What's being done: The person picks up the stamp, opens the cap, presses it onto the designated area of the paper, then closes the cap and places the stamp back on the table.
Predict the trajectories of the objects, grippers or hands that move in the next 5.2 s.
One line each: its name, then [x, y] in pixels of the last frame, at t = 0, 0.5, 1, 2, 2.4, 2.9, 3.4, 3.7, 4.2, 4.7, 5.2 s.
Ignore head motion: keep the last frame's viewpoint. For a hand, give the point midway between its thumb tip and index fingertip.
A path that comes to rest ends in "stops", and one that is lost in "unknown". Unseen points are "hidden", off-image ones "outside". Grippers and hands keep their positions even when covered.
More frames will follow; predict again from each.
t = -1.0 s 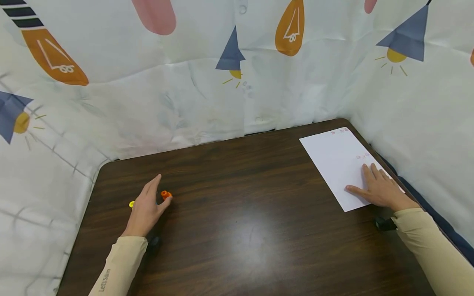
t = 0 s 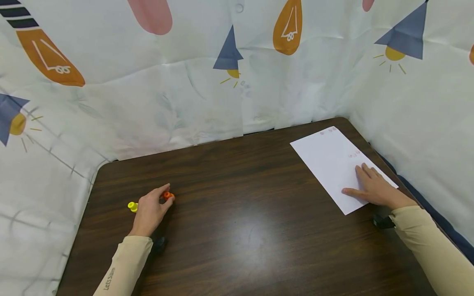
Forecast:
orange stamp: [168, 195] [169, 197] [169, 199] [175, 198] [178, 198] [183, 198] [189, 200] [191, 200] [192, 203] [194, 202] [201, 200]
white sheet of paper: [340, 167] [332, 169] [319, 170] [292, 175] [284, 176] [273, 181] [256, 196] [250, 204] [246, 220] [247, 223] [249, 224]
left hand: [161, 193] [163, 196] [163, 199] [170, 201] [173, 199] [178, 200] [183, 202] [185, 204] [186, 206] [189, 206] [195, 204]
right hand: [348, 181] [340, 183] [327, 184] [302, 185] [295, 185] [284, 190] [270, 201] [264, 208] [259, 218] [260, 221] [261, 205]

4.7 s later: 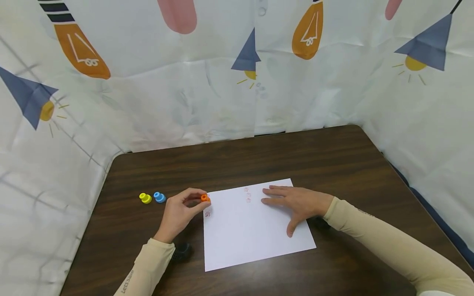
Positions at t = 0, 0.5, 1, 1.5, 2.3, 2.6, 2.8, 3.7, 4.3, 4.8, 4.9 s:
orange stamp: [205, 198] [211, 196] [218, 192] [227, 186] [245, 181] [255, 180] [258, 178] [266, 181] stops
orange stamp cap: hidden hidden [222, 195] [233, 190] [251, 186] [260, 184] [264, 181] [273, 183] stops
left hand: [199, 201] [205, 199] [213, 195] [220, 187] [238, 182] [247, 180] [251, 178] [259, 182] stops
right hand: [268, 221] [270, 206] [277, 187] [284, 171] [276, 176] [273, 178] [272, 179] [267, 184] stops

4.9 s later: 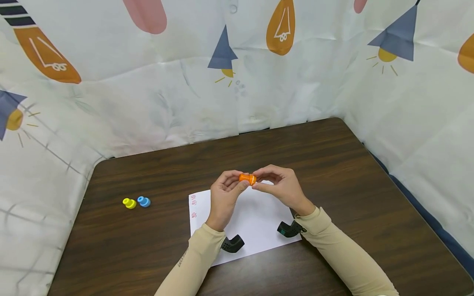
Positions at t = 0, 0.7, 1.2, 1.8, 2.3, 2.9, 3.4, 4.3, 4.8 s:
orange stamp: [247, 178] [246, 176] [253, 177] [263, 180] [273, 186] [282, 196] stops
orange stamp cap: [255, 180] [260, 174] [270, 167] [280, 160] [283, 159] stops
left hand: [239, 179] [239, 177] [246, 178] [258, 181] [268, 188] [278, 198] [280, 199] stops
right hand: [247, 183] [254, 177] [264, 169] [275, 162] [277, 160] stops

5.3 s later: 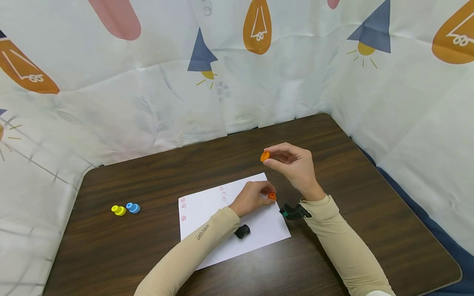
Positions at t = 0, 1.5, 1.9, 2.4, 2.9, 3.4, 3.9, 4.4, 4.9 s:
orange stamp: [272, 196] [272, 196] [271, 196] [268, 188] [261, 188] [244, 187] [225, 183] [209, 178] [207, 177]
orange stamp cap: [265, 156] [265, 155] [263, 155] [264, 155] [260, 158] [252, 163] [238, 166] [223, 170] [220, 177]
left hand: [269, 199] [269, 200] [268, 200] [265, 191] [257, 191] [240, 190] [220, 185] [203, 180] [200, 179]
right hand: [259, 157] [259, 156] [258, 157] [259, 157] [255, 159] [247, 165] [234, 169] [218, 172] [215, 180]

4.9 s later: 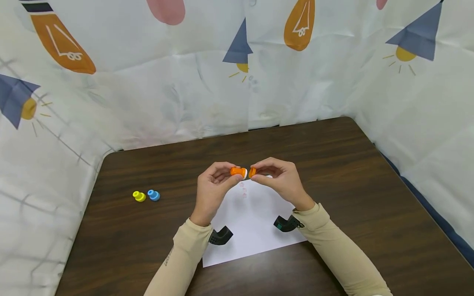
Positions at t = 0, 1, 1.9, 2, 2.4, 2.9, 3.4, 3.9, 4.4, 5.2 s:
orange stamp: [238, 172] [243, 176] [243, 176] [243, 176] [243, 176] [243, 176] [243, 176] [237, 176] [226, 182] [205, 191]
orange stamp cap: [252, 173] [254, 177] [252, 177] [252, 177] [252, 178] [251, 178] [251, 178] [244, 179] [233, 184] [212, 193]
left hand: [231, 173] [236, 177] [236, 177] [236, 177] [236, 177] [237, 178] [236, 178] [229, 178] [218, 184] [196, 192]
right hand: [246, 175] [246, 179] [245, 181] [244, 180] [244, 181] [244, 181] [245, 180] [259, 173] [262, 179] [270, 196]

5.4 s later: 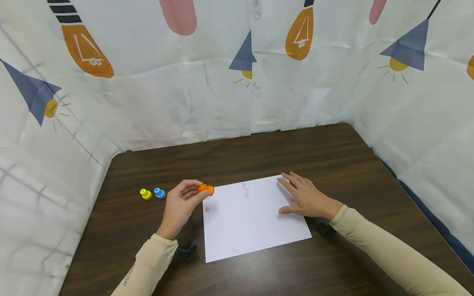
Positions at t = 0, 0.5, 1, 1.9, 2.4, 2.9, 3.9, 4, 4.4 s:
orange stamp: [205, 189] [197, 192] [181, 195] [159, 203] [149, 204] [145, 204] stops
orange stamp cap: [212, 191] [204, 194] [188, 196] [165, 203] [155, 205] [150, 205] [147, 205] stops
left hand: [197, 190] [188, 193] [172, 195] [152, 203] [141, 206] [137, 205] [134, 205] [134, 205] [132, 200]

